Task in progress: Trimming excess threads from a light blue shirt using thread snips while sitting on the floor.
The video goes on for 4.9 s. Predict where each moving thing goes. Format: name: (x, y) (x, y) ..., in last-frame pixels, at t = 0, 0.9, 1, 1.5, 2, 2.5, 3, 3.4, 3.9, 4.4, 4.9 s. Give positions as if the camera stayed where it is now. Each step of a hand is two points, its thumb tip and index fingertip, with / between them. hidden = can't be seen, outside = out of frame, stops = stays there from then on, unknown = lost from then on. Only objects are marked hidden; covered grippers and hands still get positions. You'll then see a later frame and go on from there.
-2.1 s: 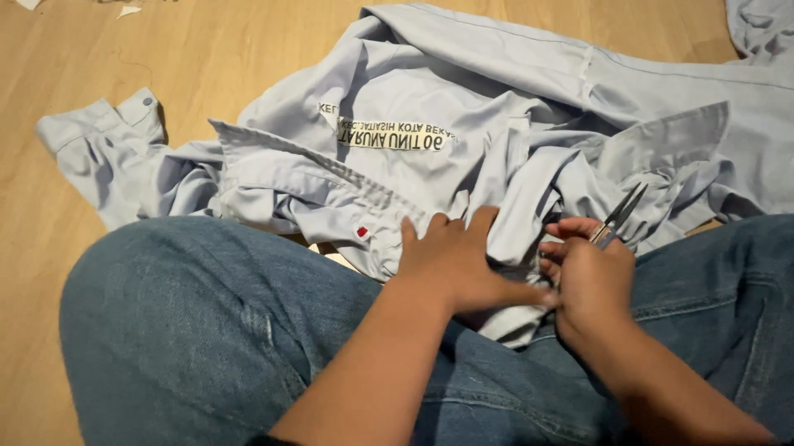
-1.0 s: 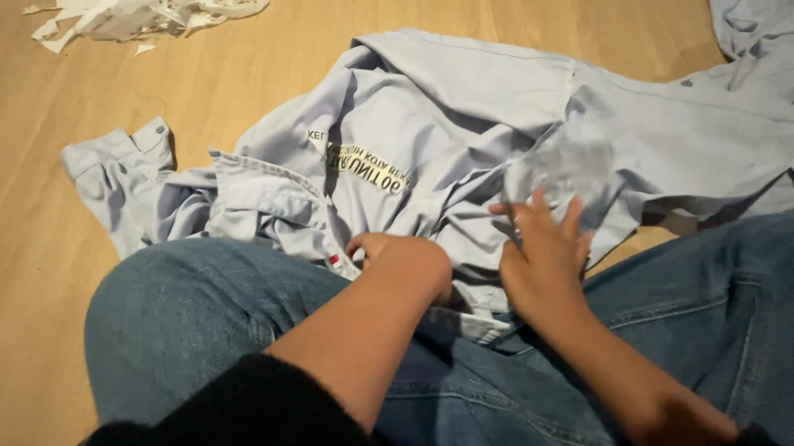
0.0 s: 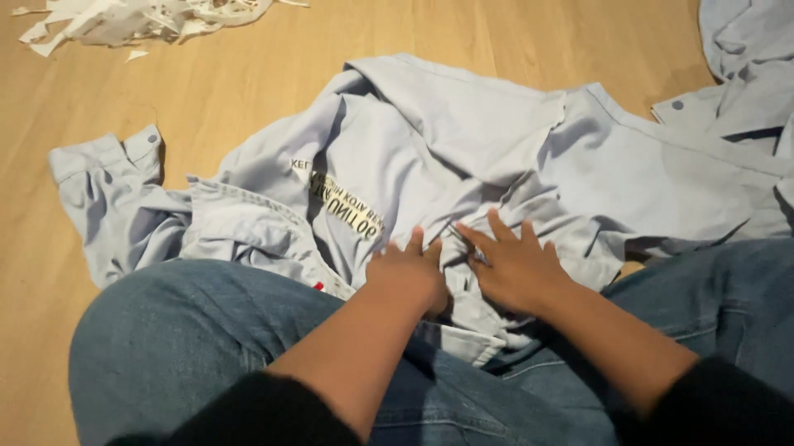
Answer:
light blue shirt with printed lettering: (403, 204) (380, 203) (373, 212) (370, 224) (368, 229) (368, 230) (369, 231) (368, 228) (371, 219) (371, 226) (359, 230)
metal thread snips with blue grips: (475, 254) (491, 196) (489, 214) (472, 198) (510, 229) (474, 219) (477, 199) (467, 221) (482, 217) (494, 215) (462, 217)
left hand: (440, 283)/(438, 243) (449, 244)/(448, 202) (447, 253)/(432, 212) (450, 263)/(433, 228) (475, 255)/(434, 227) (469, 267)/(458, 248) (458, 251)/(442, 227) (440, 231)/(443, 237) (441, 196)/(445, 200) (441, 188)/(443, 191) (422, 179)/(427, 180)
right hand: (470, 263)/(460, 231) (479, 211)/(480, 193) (487, 232)/(498, 216) (477, 215)/(465, 201) (506, 251)/(527, 263) (469, 237)/(479, 238) (476, 217)/(485, 196) (459, 229)/(459, 213) (472, 218)/(470, 213) (479, 213)/(476, 210) (459, 181)/(434, 222)

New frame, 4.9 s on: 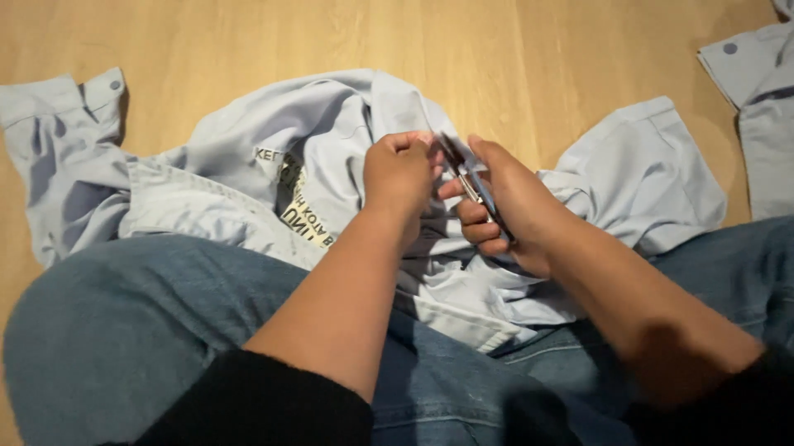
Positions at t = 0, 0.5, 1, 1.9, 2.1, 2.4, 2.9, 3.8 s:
light blue shirt with printed lettering: (354, 198) (356, 197) (353, 197) (354, 183) (363, 199) (368, 199) (373, 202) (365, 208)
metal thread snips with blue grips: (474, 186) (468, 175) (465, 171) (543, 174) (538, 162) (551, 152) (565, 209) (571, 197)
left hand: (427, 139)/(432, 140) (426, 145)/(433, 148) (421, 149)/(430, 150) (428, 206)/(386, 169) (465, 223)/(450, 195) (472, 238)/(471, 212) (515, 221)/(485, 175) (400, 139)/(414, 156)
right hand: (472, 142)/(440, 190) (452, 139)/(444, 179) (448, 142)/(444, 175) (547, 197)/(511, 211) (540, 193)/(507, 202) (553, 172)/(513, 192) (588, 182)/(533, 197) (554, 206)/(533, 201)

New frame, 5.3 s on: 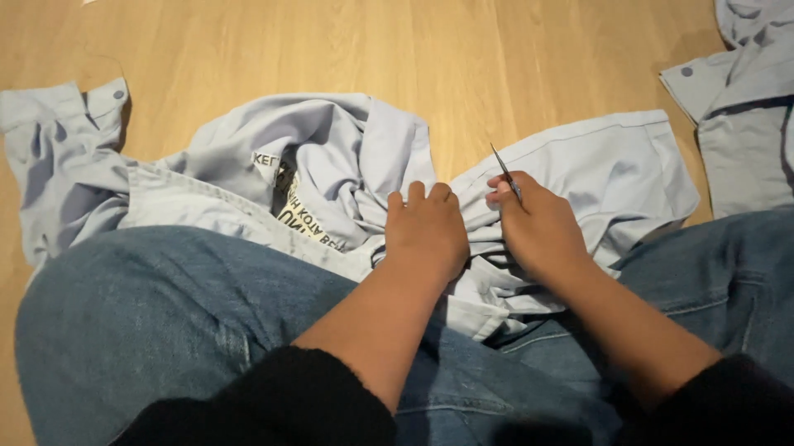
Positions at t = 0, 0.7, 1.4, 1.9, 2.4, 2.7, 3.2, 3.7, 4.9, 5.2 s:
metal thread snips with blue grips: (509, 180) (520, 187) (522, 194) (533, 189) (505, 224) (492, 223) (489, 219) (490, 218) (518, 216) (552, 210)
left hand: (448, 219)/(450, 209) (462, 201)/(451, 201) (461, 199)/(461, 206) (452, 190)/(452, 202) (451, 184)/(454, 191) (450, 185)/(458, 190) (457, 191)/(466, 198) (446, 187)/(462, 196) (446, 191)/(445, 176) (480, 218)/(486, 198)
right hand: (506, 186)/(490, 186) (507, 194)/(487, 196) (509, 198)/(486, 202) (524, 198)/(500, 194) (499, 190)/(483, 226) (487, 194)/(475, 229) (483, 194)/(473, 222) (486, 194)/(473, 222) (498, 218)/(514, 236) (532, 208)/(538, 232)

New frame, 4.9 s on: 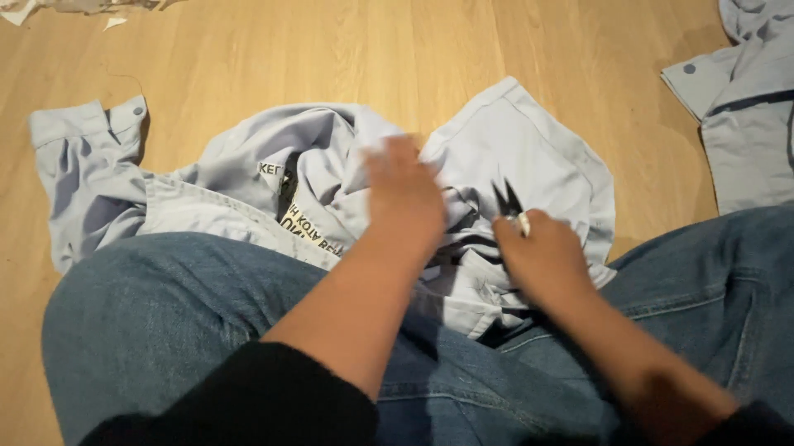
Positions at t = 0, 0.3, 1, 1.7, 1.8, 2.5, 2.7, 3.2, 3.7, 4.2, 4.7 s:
metal thread snips with blue grips: (517, 217) (550, 209) (553, 193) (543, 192) (543, 192) (541, 198) (545, 197) (541, 200) (559, 206) (581, 228) (591, 252)
left hand: (445, 193)/(445, 179) (479, 219)/(486, 200) (468, 218)/(437, 186) (487, 207)/(468, 205) (481, 187)/(464, 194) (470, 186)/(467, 193) (460, 182)/(464, 188) (462, 207)/(438, 188) (466, 199)/(464, 195) (511, 260)/(517, 243) (471, 250)/(475, 225)
right hand: (498, 218)/(515, 237) (529, 208)/(538, 232) (538, 223)/(542, 224) (524, 193)/(511, 197) (526, 194)/(512, 197) (526, 203)/(505, 216) (529, 203)/(510, 216) (526, 201)/(510, 217) (540, 202)/(501, 220) (531, 231)/(534, 232) (542, 222)/(570, 237)

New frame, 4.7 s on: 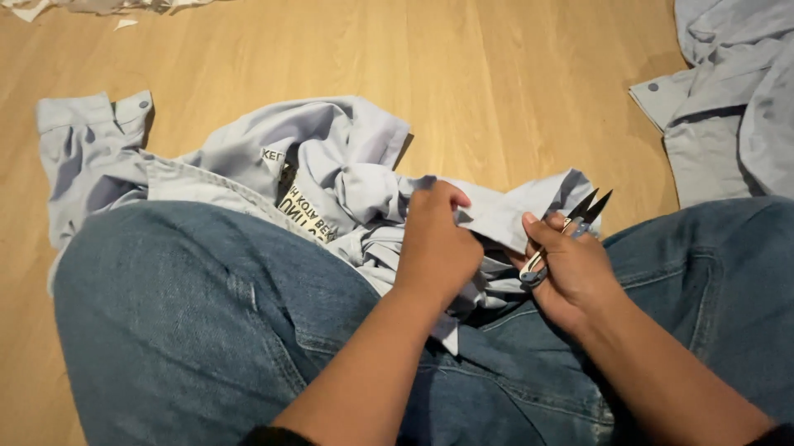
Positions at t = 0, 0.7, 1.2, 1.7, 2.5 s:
metal thread snips with blue grips: (566, 235) (559, 237) (556, 237) (560, 239) (499, 294)
left hand: (458, 236)/(462, 211) (479, 209)/(478, 208) (491, 226)/(489, 216) (427, 189)/(434, 198) (430, 214)/(428, 208)
right hand: (523, 210)/(547, 222) (514, 212)/(539, 223) (510, 221)/(534, 225) (518, 216)/(543, 224) (482, 266)/(484, 269)

